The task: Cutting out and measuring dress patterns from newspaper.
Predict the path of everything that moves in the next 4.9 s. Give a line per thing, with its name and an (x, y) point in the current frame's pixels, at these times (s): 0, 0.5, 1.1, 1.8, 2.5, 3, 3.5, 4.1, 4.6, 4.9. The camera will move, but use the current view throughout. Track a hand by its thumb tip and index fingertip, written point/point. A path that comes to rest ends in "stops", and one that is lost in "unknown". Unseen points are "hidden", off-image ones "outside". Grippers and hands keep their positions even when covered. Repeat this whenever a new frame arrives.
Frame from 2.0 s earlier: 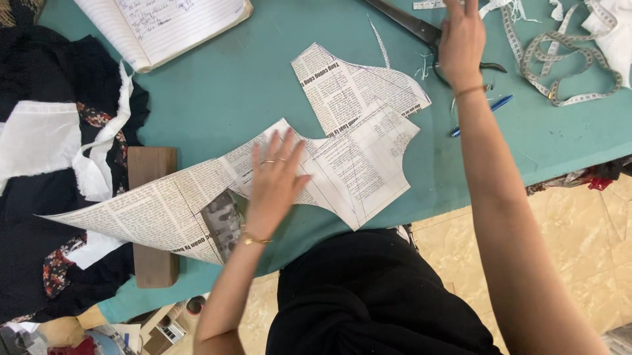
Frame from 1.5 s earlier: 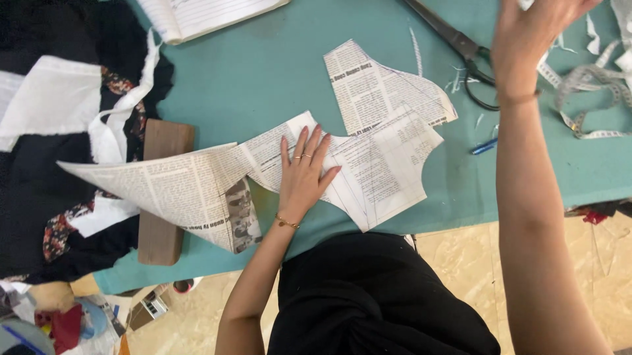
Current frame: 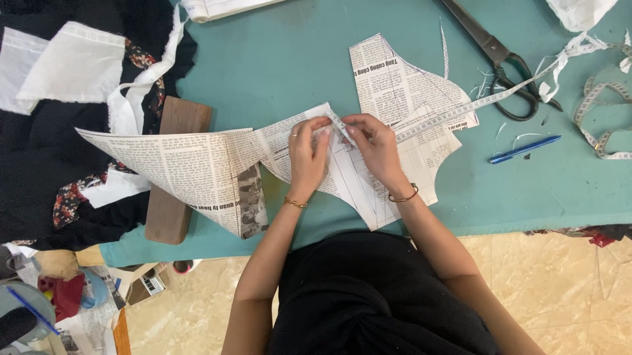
white measuring tape: (484, 102) (479, 104) (501, 95) (511, 93) (496, 89) (485, 96) stops
left hand: (329, 132)/(324, 120) (325, 120)/(310, 106) (361, 91)/(348, 68) (400, 155)/(401, 136) (331, 137)/(331, 129) (326, 136)/(324, 118) (325, 137)/(326, 113) stops
right hand: (348, 129)/(344, 120) (364, 178)/(371, 159) (576, 105)/(582, 99) (509, 128)/(521, 115) (351, 145)/(357, 141) (330, 121)/(338, 125) (331, 125)/(331, 121) (333, 125)/(333, 119) (357, 141)/(357, 136) (358, 138)/(358, 134)

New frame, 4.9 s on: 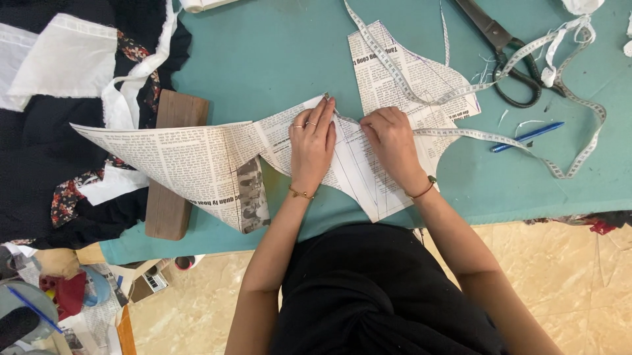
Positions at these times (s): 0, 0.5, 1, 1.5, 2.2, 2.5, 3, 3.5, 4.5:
white measuring tape: (496, 81) (500, 79) (501, 80) (502, 78) (501, 76) (502, 77) (504, 76) (506, 75) (570, 66)
small newspaper sleeve pattern piece: (405, 77) (405, 77) (405, 77) (405, 77) (405, 77) (405, 77) (405, 77) (405, 77) (419, 75)
left hand: (332, 124)/(331, 100) (334, 124)/(332, 98) (342, 123)/(345, 102) (350, 119)/(351, 117) (351, 118)/(351, 118) (351, 117)/(351, 117) (352, 118)/(351, 116) (355, 127)/(355, 106) (395, 67)/(359, 37)
right hand: (364, 127)/(364, 123) (364, 128)/(364, 123) (364, 128)/(365, 124) (362, 126)/(364, 123) (387, 130)/(386, 123) (388, 130)/(386, 123) (387, 130)/(386, 122) (390, 127)/(390, 120) (497, 77)/(508, 46)

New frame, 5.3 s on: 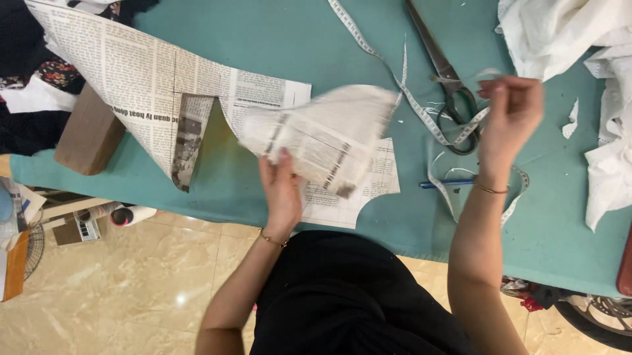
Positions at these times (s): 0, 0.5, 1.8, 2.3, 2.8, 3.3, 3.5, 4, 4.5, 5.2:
white measuring tape: (464, 130) (443, 134) (472, 133) (471, 133) (474, 135) stops
small newspaper sleeve pattern piece: (321, 138) (335, 165) (361, 168) stops
left hand: (284, 155)/(276, 140) (297, 168)/(285, 150) (331, 172)/(322, 142) (330, 172)/(322, 142) (315, 144)/(313, 126) (312, 123)/(313, 120) (311, 123)/(313, 121) (311, 123)/(315, 120) (311, 122)/(316, 120) (337, 131)/(341, 126)
right hand: (498, 84)/(500, 83) (448, 126)/(450, 120) (323, 132)/(323, 125) (322, 128)/(324, 123) (322, 126)/(323, 123) (324, 126)/(325, 120) (347, 135)/(354, 126) (348, 133)/(350, 126) (349, 133)/(350, 127) (363, 134)/(368, 126)

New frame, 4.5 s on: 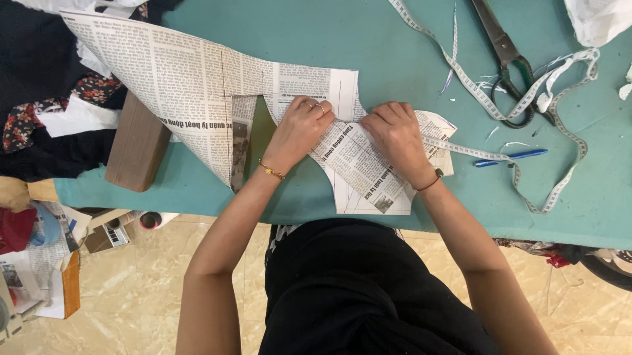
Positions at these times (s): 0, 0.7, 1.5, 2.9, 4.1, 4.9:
left hand: (324, 121)/(328, 118) (352, 126)/(355, 120) (350, 127)/(356, 121) (353, 127)/(357, 119) (352, 127)/(357, 118) (363, 139)/(379, 117)
right hand: (365, 128)/(365, 122) (380, 127)/(385, 118) (395, 128)/(392, 119) (392, 125)/(394, 118) (396, 132)/(392, 120) (401, 131)/(393, 114)

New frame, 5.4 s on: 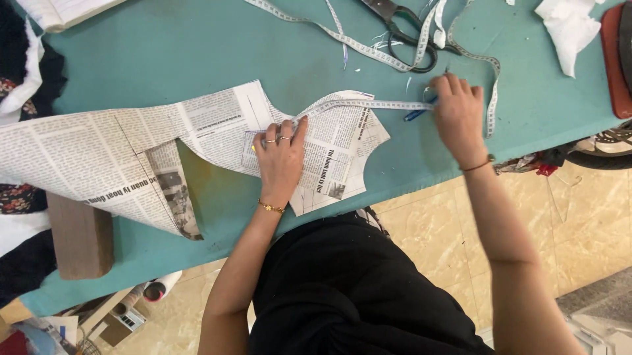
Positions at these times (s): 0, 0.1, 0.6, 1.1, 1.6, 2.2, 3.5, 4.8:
blue ballpoint pen: (420, 110) (424, 111) (458, 56) (327, 96) stops
right hand: (440, 104)/(429, 85) (442, 107)/(436, 92) (467, 65)/(476, 67) (319, 93)/(325, 93) (319, 91)/(324, 96) (315, 93)/(321, 99) (314, 92)/(321, 97) (317, 87)/(313, 86)

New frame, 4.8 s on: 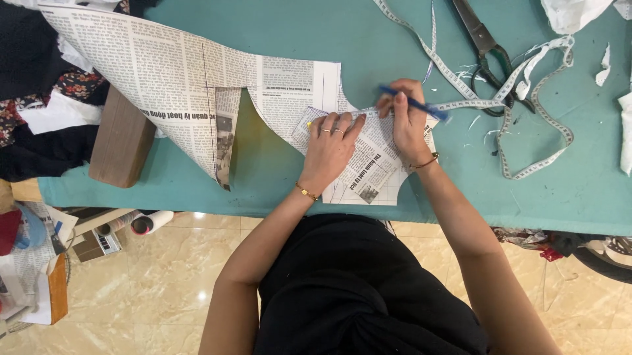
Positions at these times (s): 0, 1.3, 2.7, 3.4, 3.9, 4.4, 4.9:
white measuring tape: (494, 103) (466, 122) (455, 130) (438, 143) stops
small newspaper sleeve pattern piece: (367, 151) (336, 159) (309, 166) stops
blue ballpoint pen: (413, 103) (414, 144) (386, 132) (357, 162) (366, 149) (363, 150) (373, 148)
left hand: (352, 140)/(363, 116) (298, 121)/(286, 110) (273, 138)/(262, 138) (265, 139)/(265, 134) (266, 141)/(264, 126) stops
right hand: (398, 92)/(393, 89) (394, 137)/(403, 128) (381, 129)/(382, 122) (349, 153)/(353, 141) (348, 129)/(352, 142) (347, 129)/(350, 142) (358, 131)/(357, 138)

